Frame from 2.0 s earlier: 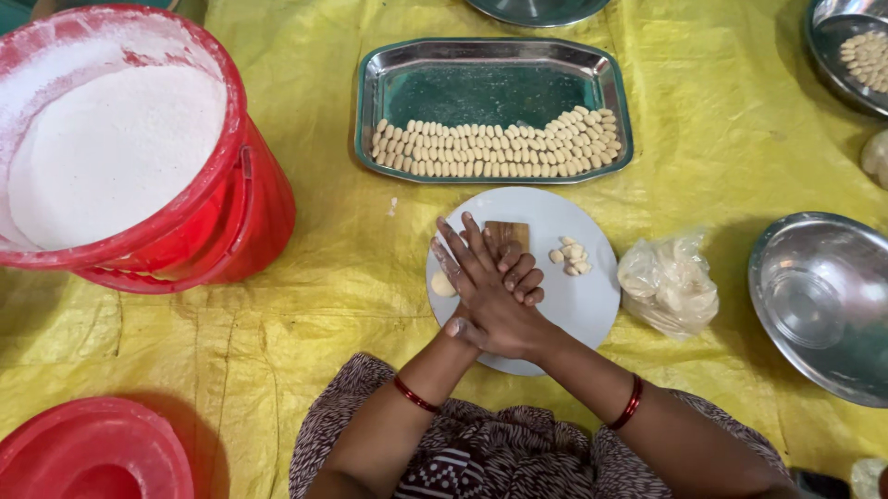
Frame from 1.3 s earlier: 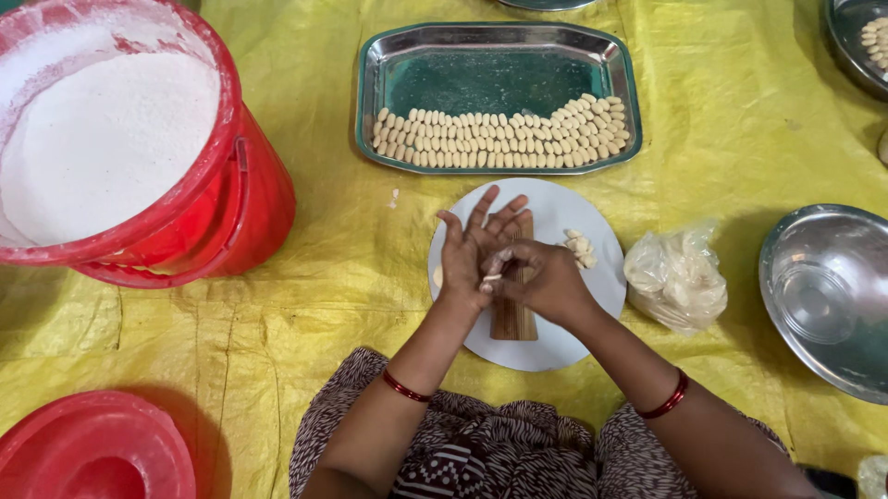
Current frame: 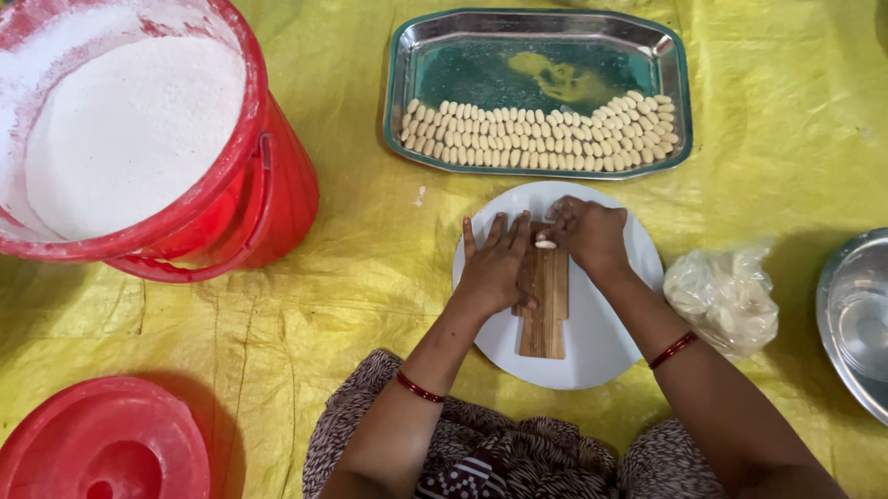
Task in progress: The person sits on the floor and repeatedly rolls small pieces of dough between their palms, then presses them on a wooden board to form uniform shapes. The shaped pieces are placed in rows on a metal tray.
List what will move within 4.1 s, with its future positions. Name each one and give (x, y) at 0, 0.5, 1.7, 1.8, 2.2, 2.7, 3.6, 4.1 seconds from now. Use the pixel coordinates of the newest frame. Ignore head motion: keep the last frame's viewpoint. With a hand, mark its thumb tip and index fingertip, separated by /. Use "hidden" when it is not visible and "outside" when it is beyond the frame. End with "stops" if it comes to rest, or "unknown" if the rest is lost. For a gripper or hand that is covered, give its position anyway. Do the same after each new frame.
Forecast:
small dough piece: (545, 245) (550, 220) (440, 106) (439, 107) (435, 103) (435, 103) (435, 103) hidden
left hand: (532, 311)/(524, 215) (535, 280)/(518, 204) (505, 223)/(504, 204) (504, 221)/(503, 202) (501, 222)/(504, 203) (516, 225)/(521, 202) (495, 203)/(558, 201) (462, 207)/(525, 188)
right hand: (550, 233)/(554, 221) (555, 228)/(558, 218) (438, 97)/(437, 95) (439, 100)/(439, 99) (475, 99)/(479, 95) (633, 290)/(646, 270) (525, 273)/(537, 222) (604, 430)/(616, 421)

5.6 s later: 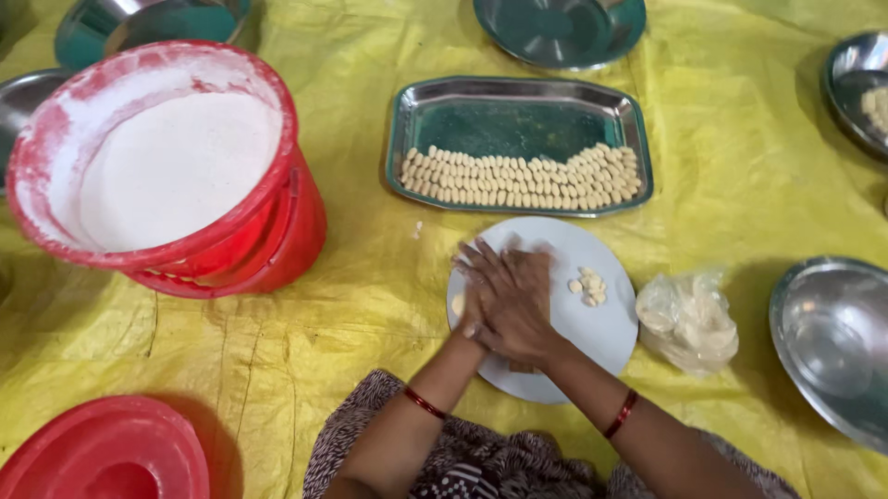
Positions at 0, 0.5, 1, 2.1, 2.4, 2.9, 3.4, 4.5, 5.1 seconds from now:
small dough piece: hidden hidden hidden hidden (500, 309) (491, 300) (492, 297) (527, 295) (528, 278)
left hand: (496, 254)/(541, 245) (494, 275)/(532, 257) (492, 273)/(531, 259) (472, 258)/(506, 287) (464, 249)/(523, 241) (448, 238)/(498, 227) (446, 241)/(491, 226) (525, 343)/(513, 251) (524, 343)/(511, 248)
right hand: (468, 313)/(464, 259) (480, 288)/(481, 229) (466, 323)/(469, 256) (445, 360)/(437, 269) (503, 268)/(488, 251) (495, 316)/(495, 298) (495, 315)/(486, 288) (526, 307)/(535, 260) (527, 274)/(537, 256)

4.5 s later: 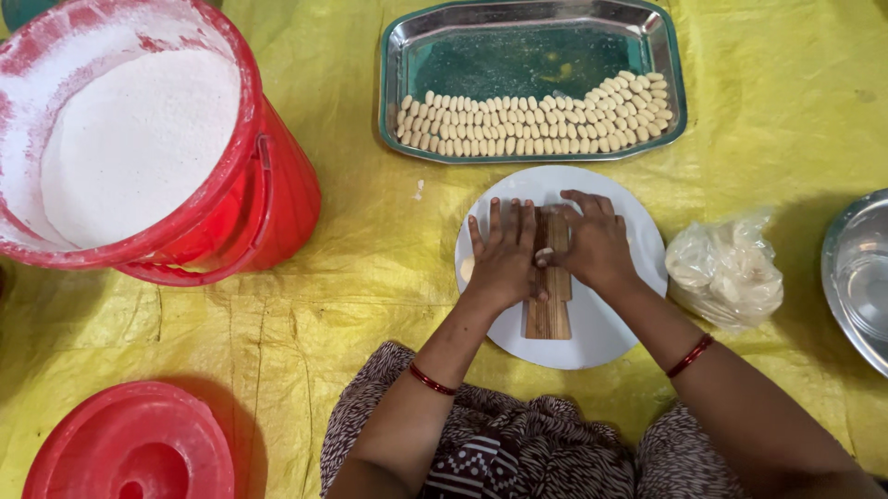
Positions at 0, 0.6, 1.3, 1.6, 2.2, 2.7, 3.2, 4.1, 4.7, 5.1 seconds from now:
small dough piece: (542, 255) (544, 235) (546, 199) (474, 103) (422, 92) (422, 96) (425, 97) (420, 95) (420, 95) hidden
left hand: (543, 301)/(526, 204) (542, 302)/(523, 201) (477, 200)/(475, 187) (476, 192)/(478, 184) (477, 193)/(479, 186) (480, 201)/(482, 188) (483, 199)/(484, 190) (500, 203)/(503, 194) (502, 193)/(515, 178) (482, 220)/(531, 186)
right hand: (542, 263)/(550, 212) (543, 227)/(553, 207) (554, 212)/(549, 199) (485, 115)/(483, 110) (420, 84)/(418, 84) (438, 85)/(422, 91) (439, 83)/(422, 94) (634, 251)/(642, 237) (589, 222)/(595, 209) (472, 294)/(468, 221)

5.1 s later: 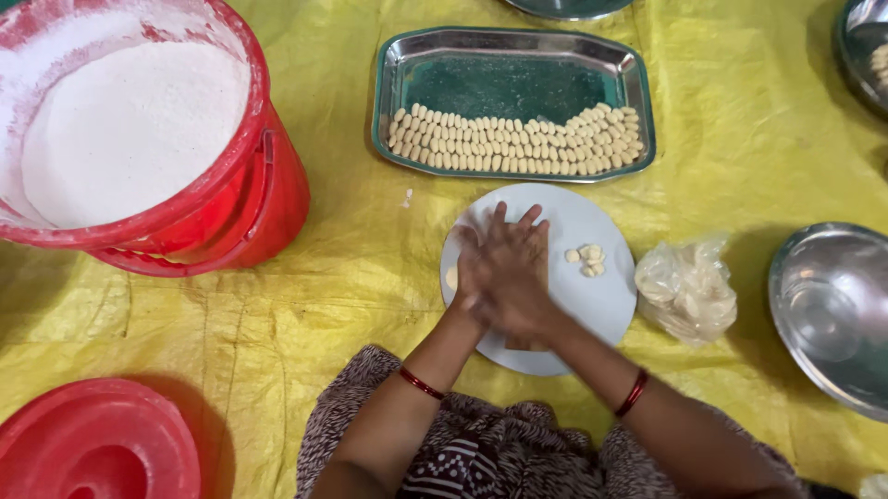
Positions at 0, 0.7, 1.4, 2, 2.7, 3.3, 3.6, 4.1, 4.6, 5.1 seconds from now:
small dough piece: hidden hidden hidden (489, 277) (539, 241) (526, 264) (525, 259) (528, 243) (526, 245) (479, 120)
left hand: (467, 231)/(514, 203) (479, 232)/(524, 204) (461, 225)/(505, 249) (447, 210)/(522, 200) (515, 242)/(508, 215) (512, 293)/(517, 217) (514, 295)/(515, 212) (514, 296)/(510, 211) (516, 260)/(495, 200) (505, 258)/(493, 211)
right hand: (454, 301)/(454, 231) (451, 292)/(469, 205) (449, 318)/(437, 245) (499, 268)/(488, 251) (536, 248)/(539, 232) (527, 272)/(535, 238) (524, 257)/(532, 222) (532, 229)/(541, 221) (534, 258)/(532, 231) (491, 120)/(486, 116)

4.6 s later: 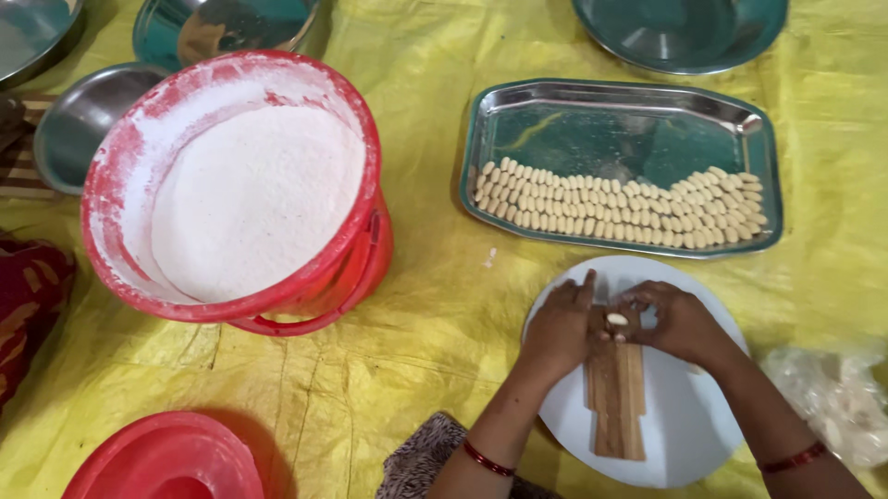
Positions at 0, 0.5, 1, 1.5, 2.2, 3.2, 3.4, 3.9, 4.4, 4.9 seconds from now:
small dough piece: (617, 319) (574, 177) (505, 155) (500, 160) (498, 160) (499, 161) (499, 161) (499, 161) (499, 161) hidden
left hand: (608, 340)/(589, 271) (596, 337)/(586, 283) (596, 332)/(584, 281) (596, 333)/(585, 285) (596, 334)/(586, 289) (589, 321)/(586, 281) (590, 322)/(586, 285) (606, 326)/(600, 280) (625, 308)/(627, 291) (612, 304)/(675, 304)
right hand: (627, 336)/(625, 304) (587, 179)/(580, 173) (504, 151)/(503, 149) (495, 157)/(501, 151) (494, 152)/(489, 147) (521, 147)/(509, 139) (649, 272)/(641, 251) (695, 359)/(720, 341) (706, 372)/(720, 349) (613, 364)/(629, 332)

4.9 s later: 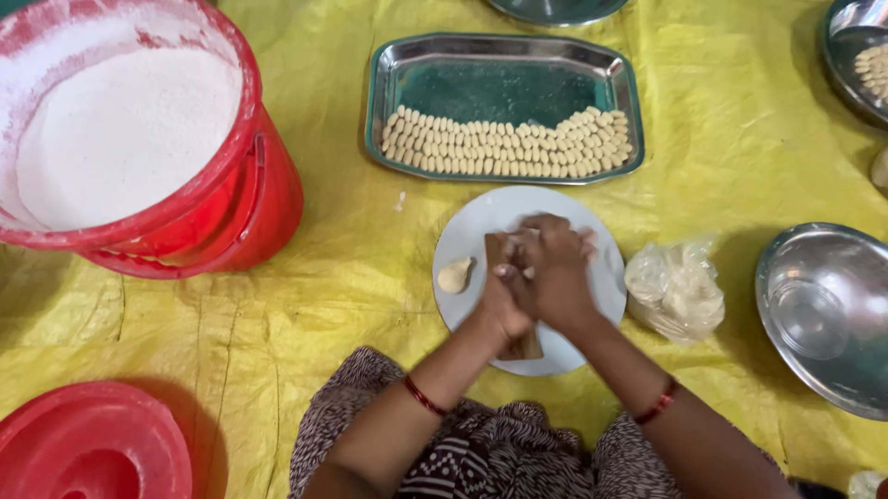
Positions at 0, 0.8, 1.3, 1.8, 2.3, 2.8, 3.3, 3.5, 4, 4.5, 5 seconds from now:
small dough piece: hidden hidden hidden hidden (493, 284) (516, 253) (512, 268) (509, 261) (507, 242) (496, 176) (390, 109)
left hand: (502, 224)/(555, 220) (515, 246)/(560, 243) (484, 246)/(529, 219) (470, 223)/(508, 261) (450, 210)/(533, 195) (490, 217)/(499, 189) (498, 291)/(503, 211) (496, 292)/(497, 208) (498, 300)/(490, 205) (443, 204)/(435, 174) (442, 201)/(437, 182)
right hand: (504, 273)/(516, 245) (446, 319)/(455, 240) (450, 302)/(459, 225) (441, 326)/(435, 240) (510, 281)/(503, 265) (513, 259)/(516, 246) (512, 271)/(514, 249) (509, 262)/(514, 227) (515, 236)/(520, 224) (506, 178)/(504, 170) (390, 104)/(391, 98)

